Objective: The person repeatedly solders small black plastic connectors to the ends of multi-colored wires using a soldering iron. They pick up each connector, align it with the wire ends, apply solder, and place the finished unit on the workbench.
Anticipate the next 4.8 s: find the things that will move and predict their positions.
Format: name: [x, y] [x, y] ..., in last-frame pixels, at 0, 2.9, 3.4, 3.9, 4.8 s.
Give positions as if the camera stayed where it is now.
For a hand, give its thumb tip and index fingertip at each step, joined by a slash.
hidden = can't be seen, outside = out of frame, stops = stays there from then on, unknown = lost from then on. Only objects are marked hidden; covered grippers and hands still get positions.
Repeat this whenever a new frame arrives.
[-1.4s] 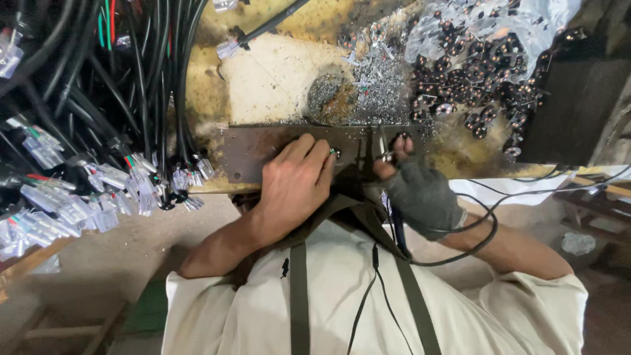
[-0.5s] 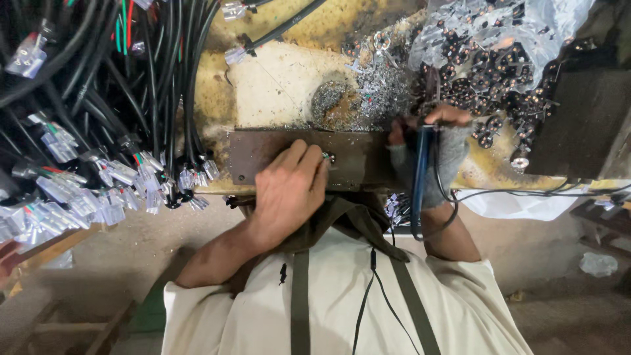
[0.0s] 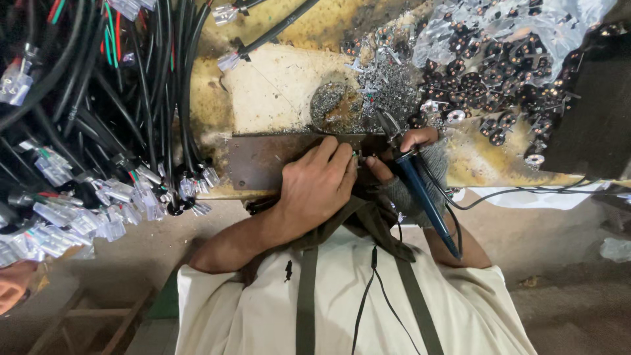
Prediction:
blue soldering iron: [418, 187] outside [375, 181] [407, 167] [398, 174]
black cable with colored wires: [352, 156] [327, 146] [321, 148] [319, 147] [316, 144]
left hand: [354, 161]/[345, 162] [346, 153]/[337, 156] [342, 154]/[333, 157] stops
right hand: [371, 159]/[405, 145] [622, 107]/outside [353, 141]/[372, 141] [375, 132]/[412, 123] [363, 148]/[386, 140]

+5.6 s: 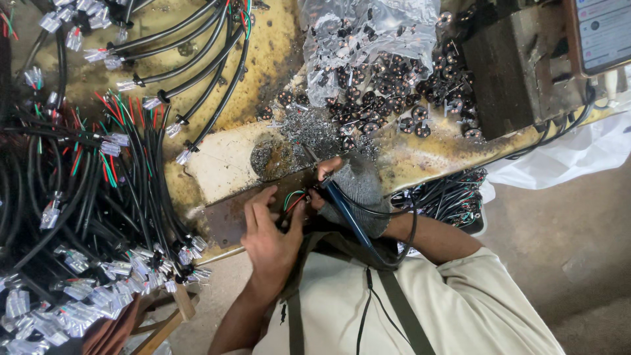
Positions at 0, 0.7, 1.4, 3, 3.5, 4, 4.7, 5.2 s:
blue soldering iron: [342, 207] [345, 207] [354, 203] [603, 212] hidden hidden [343, 219] [351, 208]
black cable with colored wires: [286, 212] [197, 80] stops
black cable with colored wires: hidden [119, 214] [227, 233] [278, 221] [278, 222] [277, 221] [284, 223] [278, 218]
left hand: [298, 208]/[277, 195] [159, 208]/[151, 214] [234, 213]/[229, 198] [285, 218]/[286, 210] [285, 217]/[286, 209] [284, 217]/[285, 209] [297, 209]/[294, 202] [292, 206]/[287, 202]
right hand: [312, 195]/[325, 180] [311, 194]/[323, 179] [316, 197]/[326, 181] [537, 84]/[608, 72] unknown

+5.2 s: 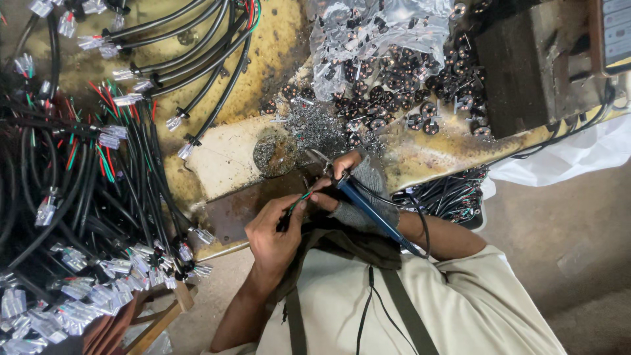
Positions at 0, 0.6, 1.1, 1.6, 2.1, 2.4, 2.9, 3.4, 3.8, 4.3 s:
blue soldering iron: [362, 203] [362, 204] [365, 197] [366, 199] [362, 200] [368, 196] [375, 194] [384, 192] [382, 195] [383, 212]
black cable with colored wires: [287, 213] [296, 212] [301, 207] [293, 213] [292, 214] [296, 213] [291, 201] [297, 197] [309, 183] [302, 201]
left hand: [301, 201]/[296, 196] [305, 202]/[302, 199] [307, 201]/[303, 198] [307, 202]/[305, 195] [307, 206]/[305, 199] [308, 204]/[306, 198] [307, 187]/[302, 186] [314, 182]/[312, 180] [309, 188]/[304, 173] [318, 191]/[319, 194]
right hand: [316, 196]/[337, 178] [315, 198]/[332, 182] [318, 195]/[336, 174] [319, 194]/[340, 174] [317, 198]/[334, 179] [320, 196]/[328, 191] [323, 181]/[347, 162] [331, 179]/[358, 158] [330, 183]/[335, 184] [333, 199]/[337, 193]

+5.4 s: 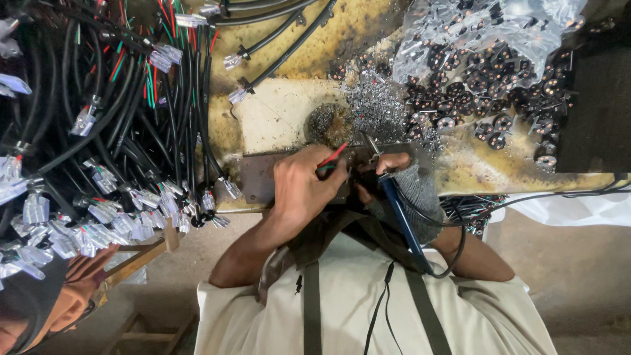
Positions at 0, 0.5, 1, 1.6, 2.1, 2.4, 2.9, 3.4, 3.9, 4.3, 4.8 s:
blue soldering iron: [398, 209] [436, 223] [426, 225] [431, 221] [416, 231] [418, 229] [406, 216] [402, 222] [403, 201] [394, 202] [406, 199]
black cable with colored wires: [326, 167] [338, 184] [342, 180] [347, 180] [347, 181] [347, 179] [346, 180] [346, 181] [339, 187] [340, 186] [346, 185]
left hand: [339, 160]/[331, 159] [353, 178]/[348, 174] [354, 177]/[346, 174] [354, 178]/[344, 176] [355, 178]/[346, 176] [354, 177]/[344, 177] [355, 177]/[344, 178] [355, 178]/[347, 176] stops
right hand: [382, 169]/[376, 174] [396, 193]/[409, 186] [392, 194]/[401, 195] [395, 194]/[410, 189] [395, 205]/[406, 202] [398, 201]/[405, 205] [394, 201]/[393, 197] [386, 213]/[378, 202] [362, 177]/[388, 169] [363, 171]/[379, 175] [361, 172]/[386, 163]

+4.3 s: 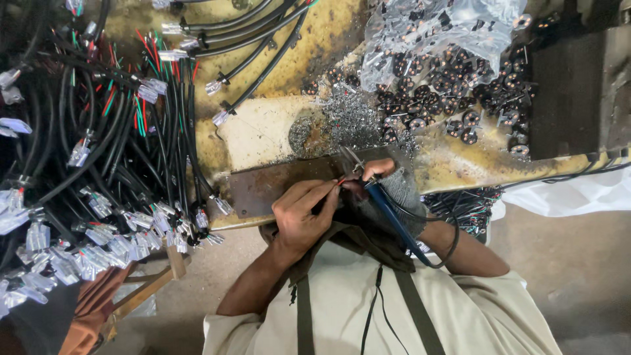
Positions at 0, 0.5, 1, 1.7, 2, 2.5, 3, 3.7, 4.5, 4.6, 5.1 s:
blue soldering iron: [385, 207] [395, 202] [392, 205] [375, 208] [372, 210] [368, 210] [376, 204] [401, 227] [418, 222] [404, 234] [416, 226]
black cable with colored wires: [326, 195] [333, 193] [296, 179] [328, 183] [329, 184] [312, 202] [317, 198] [321, 196] stops
small round black connector: hidden hidden [316, 180] [333, 184] hidden hidden hidden [338, 186] stops
left hand: [334, 188]/[332, 181] [336, 189]/[334, 183] [307, 162]/[301, 169] [323, 180]/[319, 184] [329, 183]/[326, 184] [330, 194]/[333, 193] [329, 189]/[324, 188] [333, 186]/[325, 190] stops
right hand: [352, 180]/[367, 182] [349, 181]/[371, 169] [347, 190]/[368, 169] [341, 191]/[354, 187] [349, 193]/[353, 191] [342, 202]/[353, 194] [345, 200]/[358, 187] [373, 197]/[373, 204] [377, 202]/[384, 204] [379, 211]/[386, 210] [380, 206]/[388, 206]

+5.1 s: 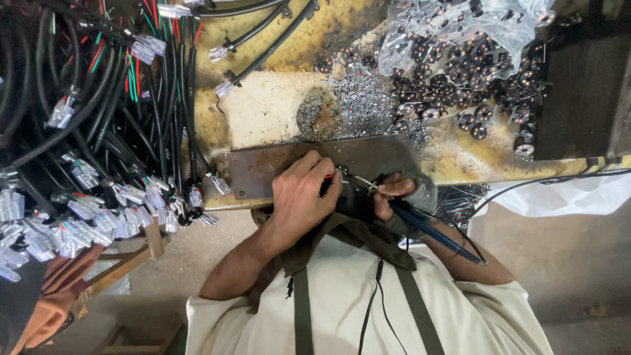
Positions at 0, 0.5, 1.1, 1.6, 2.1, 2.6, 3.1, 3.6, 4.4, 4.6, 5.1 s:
blue soldering iron: [412, 217] [410, 217] [431, 214] [503, 202] [614, 184] [419, 147] [423, 152] [424, 163] [416, 173] [404, 196] [414, 163]
right hand: [378, 195]/[386, 195] [378, 192]/[383, 198] [391, 200]/[391, 183] [579, 121]/[578, 122] outside [442, 108]/[432, 118] [430, 107]/[418, 109] [432, 122]/[424, 111] [392, 150]/[402, 139] [390, 158]/[381, 144] [375, 149]/[402, 119]

